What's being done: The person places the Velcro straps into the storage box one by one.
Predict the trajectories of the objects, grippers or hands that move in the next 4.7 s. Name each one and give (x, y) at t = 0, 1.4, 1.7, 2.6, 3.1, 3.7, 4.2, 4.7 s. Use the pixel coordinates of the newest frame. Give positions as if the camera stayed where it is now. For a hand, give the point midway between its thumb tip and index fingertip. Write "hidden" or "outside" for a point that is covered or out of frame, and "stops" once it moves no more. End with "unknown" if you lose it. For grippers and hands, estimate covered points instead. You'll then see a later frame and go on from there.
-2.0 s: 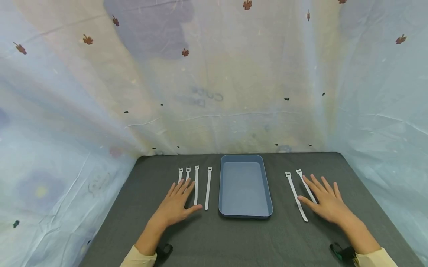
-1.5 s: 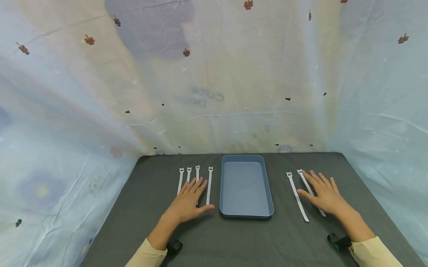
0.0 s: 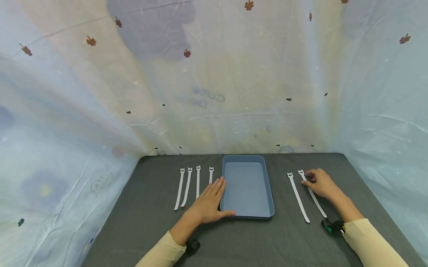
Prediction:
white Velcro strap: (312, 193) (317, 189) (313, 184) (279, 181) (267, 176) (246, 182) (238, 182) (232, 182)
right hand: (302, 179) (306, 175) (304, 169) (278, 166) (265, 162) (245, 168) (236, 168) (230, 170)

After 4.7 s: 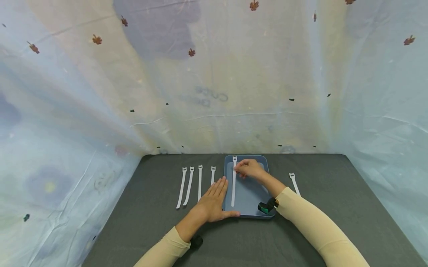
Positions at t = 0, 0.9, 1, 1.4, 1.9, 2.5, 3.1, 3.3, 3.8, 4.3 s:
right hand: (233, 169) (229, 173) (229, 173) (230, 174) (232, 174) (240, 172) (255, 174) (262, 175) (275, 178) (287, 181)

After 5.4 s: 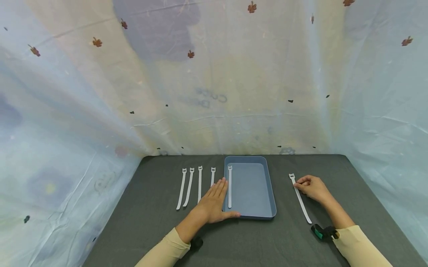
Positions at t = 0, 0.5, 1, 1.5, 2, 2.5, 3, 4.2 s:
white Velcro strap: (300, 198) (300, 199) (301, 200) (300, 200) (296, 196) (287, 190) (271, 186) (244, 181)
right hand: (295, 185) (294, 187) (293, 189) (294, 188) (290, 182) (279, 176) (267, 171) (242, 168)

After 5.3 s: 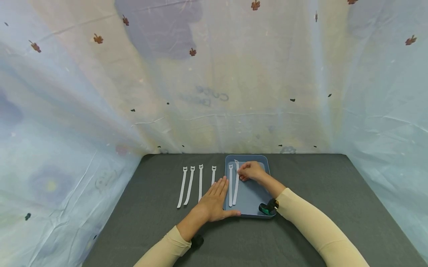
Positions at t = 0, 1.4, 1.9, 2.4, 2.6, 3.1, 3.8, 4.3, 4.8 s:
right hand: (236, 172) (236, 175) (236, 175) (239, 175) (240, 175) (247, 175) (259, 187) (259, 196) (259, 198)

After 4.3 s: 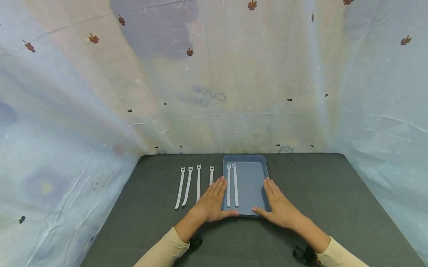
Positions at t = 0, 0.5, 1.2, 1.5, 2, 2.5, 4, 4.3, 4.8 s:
left hand: (229, 197) (229, 197) (219, 190) (207, 186) (187, 179) (177, 179) (177, 183) stops

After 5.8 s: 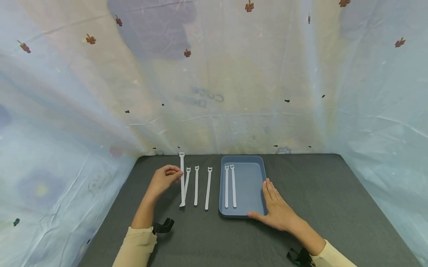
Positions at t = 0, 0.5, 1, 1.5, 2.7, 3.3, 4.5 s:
white Velcro strap: (183, 179) (201, 178) (219, 178) (232, 179) (255, 183) (258, 185) (258, 186)
left hand: (178, 172) (196, 171) (215, 171) (229, 171) (252, 177) (255, 181) (254, 181)

